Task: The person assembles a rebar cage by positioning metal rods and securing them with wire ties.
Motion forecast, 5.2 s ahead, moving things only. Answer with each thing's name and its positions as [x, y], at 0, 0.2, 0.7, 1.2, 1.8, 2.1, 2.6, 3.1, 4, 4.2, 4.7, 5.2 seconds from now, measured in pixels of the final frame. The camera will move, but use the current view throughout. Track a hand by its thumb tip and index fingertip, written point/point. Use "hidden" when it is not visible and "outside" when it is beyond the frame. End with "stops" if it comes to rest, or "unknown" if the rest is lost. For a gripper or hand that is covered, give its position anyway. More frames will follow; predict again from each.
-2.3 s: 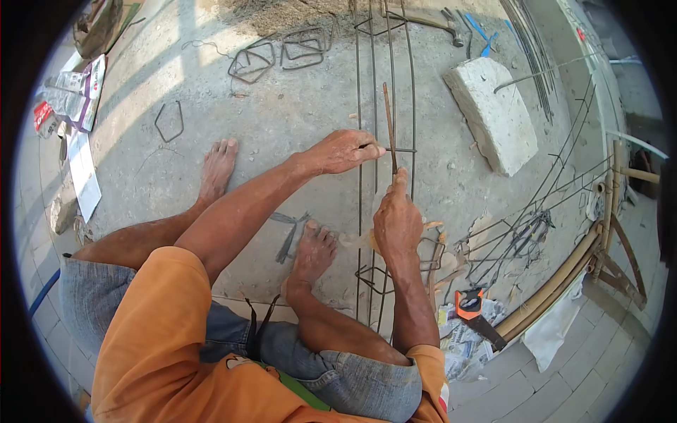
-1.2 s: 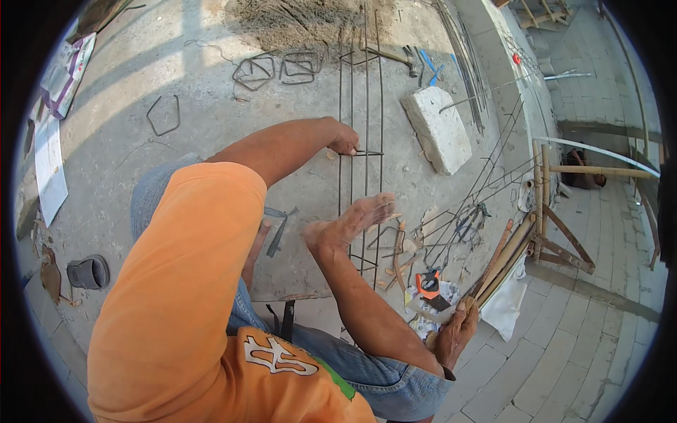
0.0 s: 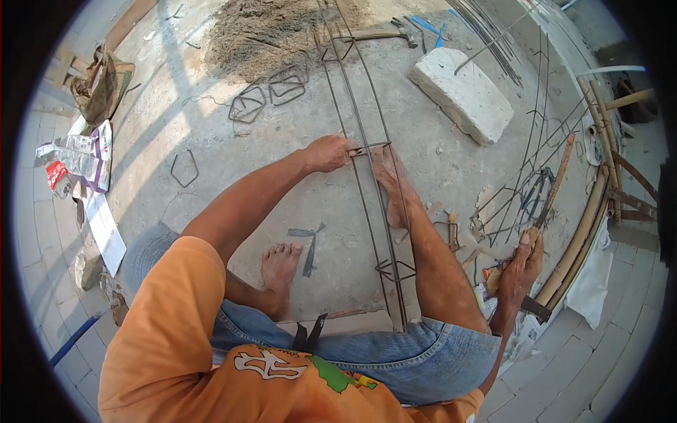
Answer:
hacksaw blade with wrapped handle: [550, 201] [530, 168] [437, 137] [387, 151] [374, 150] [363, 147] [369, 137] [376, 142] [385, 147] [382, 146] [385, 144] [376, 143]
left hand: [352, 156]/[353, 153] [344, 149]/[345, 147] [339, 137]/[340, 127] [368, 152]/[366, 152] [370, 149]/[365, 157] [359, 151]/[353, 157] [362, 149]/[359, 152] [376, 147]/[372, 150] [383, 148]/[378, 150] stops
right hand: [526, 234]/[528, 226] [523, 206]/[528, 195] [457, 179]/[463, 156] [397, 197]/[401, 163] [383, 188]/[389, 158] [383, 178]/[384, 154] [386, 174]/[387, 148] [385, 183]/[393, 152] [389, 186]/[401, 159] [387, 185]/[399, 157] [391, 182]/[402, 154] [385, 172]/[395, 150]

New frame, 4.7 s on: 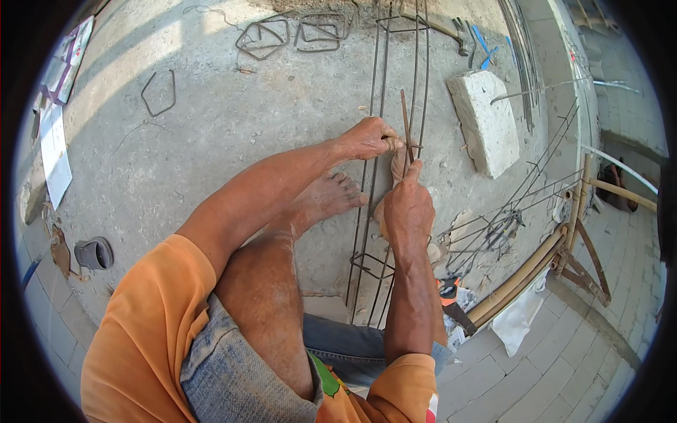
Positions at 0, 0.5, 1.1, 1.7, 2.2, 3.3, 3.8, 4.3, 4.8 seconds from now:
hacksaw blade with wrapped handle: [408, 146] [403, 143] [402, 142] [409, 136] [406, 137] [407, 148] [402, 149] [407, 127] [406, 152]
right hand: [400, 187]/[420, 163] [401, 177]/[417, 158] [399, 175]/[412, 156] [402, 174]/[418, 151] [400, 175]/[414, 154] [397, 182]/[413, 159] [398, 188]/[418, 164] [396, 171]/[414, 146] [396, 187]/[413, 165]

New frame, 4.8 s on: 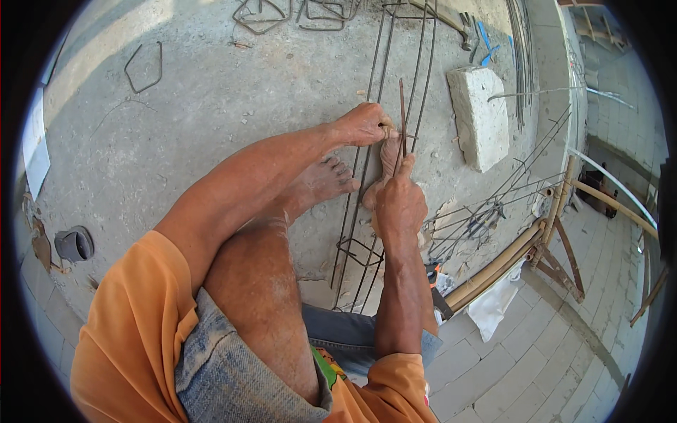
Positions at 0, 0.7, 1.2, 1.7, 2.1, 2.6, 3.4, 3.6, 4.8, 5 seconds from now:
long rebar cage: [389, 141] [396, 140] [391, 139] [389, 134] [389, 133] [384, 132] [385, 133] [385, 129] stops
hacksaw blade with wrapped handle: [404, 140] [405, 117] [403, 138] [439, 144] [428, 118] [432, 128] stops
bent wire stirrup: [394, 133] [399, 130] [396, 128] [390, 128] [386, 128] [383, 126] [383, 126] [386, 126] [381, 121] [378, 121]
left hand: [399, 131]/[389, 129] [399, 138]/[388, 135] [398, 130]/[386, 127] [393, 126]/[381, 125] [395, 103]/[374, 122] [381, 123]/[358, 124] [383, 120]/[356, 124] [395, 113]/[367, 127] [377, 111]/[356, 126] [378, 113]/[351, 125]
right hand: [394, 175]/[412, 154] [397, 158]/[419, 138] [392, 183]/[415, 159] [428, 164]/[436, 159] [416, 138]/[441, 137] [384, 153]/[408, 147] [382, 150]/[397, 150] [382, 156]/[398, 151] [386, 152]/[399, 150] [384, 151]/[397, 150]

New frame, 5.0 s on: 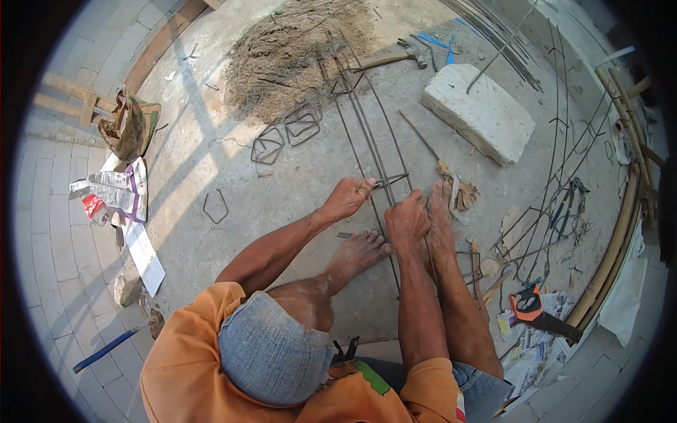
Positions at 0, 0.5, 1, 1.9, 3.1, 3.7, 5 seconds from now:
long rebar cage: [388, 184] [388, 184] [390, 184] [394, 184] [398, 188] [390, 206] [385, 190]
bent wire stirrup: [386, 181] [388, 180] [391, 182] [393, 176] [277, 141] stops
left hand: [373, 176]/[363, 197] [391, 177]/[373, 188] [398, 185]/[383, 171] [384, 180]/[374, 185] [251, 116]/[243, 115] [382, 185]/[389, 193] [350, 137]/[364, 135]
right hand: [400, 203]/[412, 196] [403, 207]/[417, 195] [408, 207]/[418, 196] [404, 208]/[419, 198] [413, 202]/[426, 192] [401, 194]/[404, 204] [367, 139]/[370, 151]

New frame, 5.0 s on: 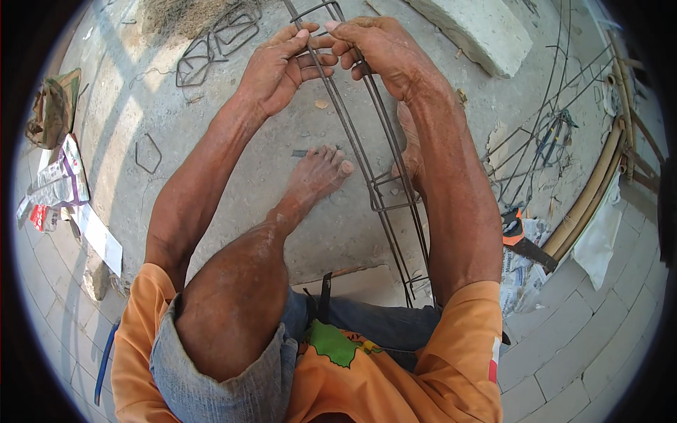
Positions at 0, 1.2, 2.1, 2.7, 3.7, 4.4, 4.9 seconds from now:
long rebar cage: [354, 95] [361, 77] [323, 90] [305, 102] [329, 90] [351, 82] [362, 78]
hacksaw blade with wrapped handle: [414, 54] [414, 54] [414, 54] [414, 54] [414, 54] [416, 58] [454, 59]
left hand: [302, 29]/[321, 27] [335, 34]/[331, 27] [319, 50]/[277, 54] [282, 76]/[265, 62] [334, 57]/[299, 44] [354, 42]/[347, 37] [382, 37]/[374, 42]
right hand: [328, 27]/[330, 45] [386, 62]/[380, 60] [321, 106]/[314, 100] [403, 71]/[403, 67] [411, 90]/[410, 83] [437, 85]/[443, 75] [466, 95]/[473, 91]

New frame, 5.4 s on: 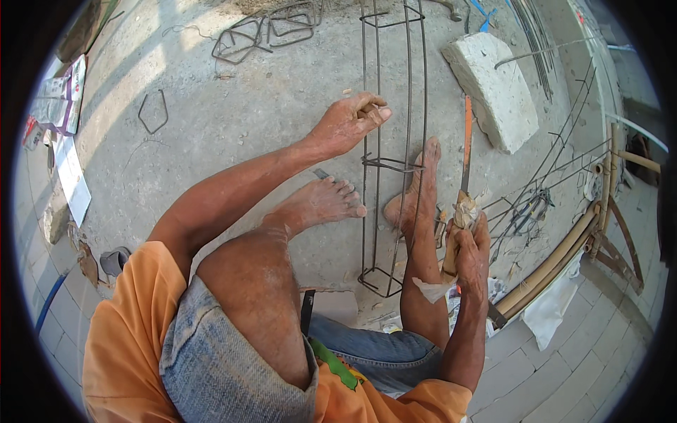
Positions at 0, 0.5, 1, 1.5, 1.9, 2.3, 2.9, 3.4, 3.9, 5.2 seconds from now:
long rebar cage: [394, 122] [393, 125] [388, 132] stops
hacksaw blade with wrapped handle: [465, 174] [441, 182] [422, 191] [403, 196] [399, 191] [410, 182] [401, 183] [400, 176] stops
left hand: [390, 110]/[382, 108] [382, 175]/[377, 162] [380, 186]/[370, 176] [386, 178]/[365, 172] [382, 176]/[370, 171] [379, 174]/[375, 167] [382, 181]/[374, 171] [383, 181]/[375, 172] [383, 180]/[374, 172] [382, 171]/[372, 170]
right hand: [460, 227]/[460, 208] [417, 237]/[422, 223] [408, 235]/[415, 226] [406, 239]/[413, 219] [403, 229]/[412, 212] [403, 223]/[404, 216] [405, 218]/[420, 202] [403, 208]/[420, 186] [406, 206]/[417, 182] [400, 212]/[405, 206]

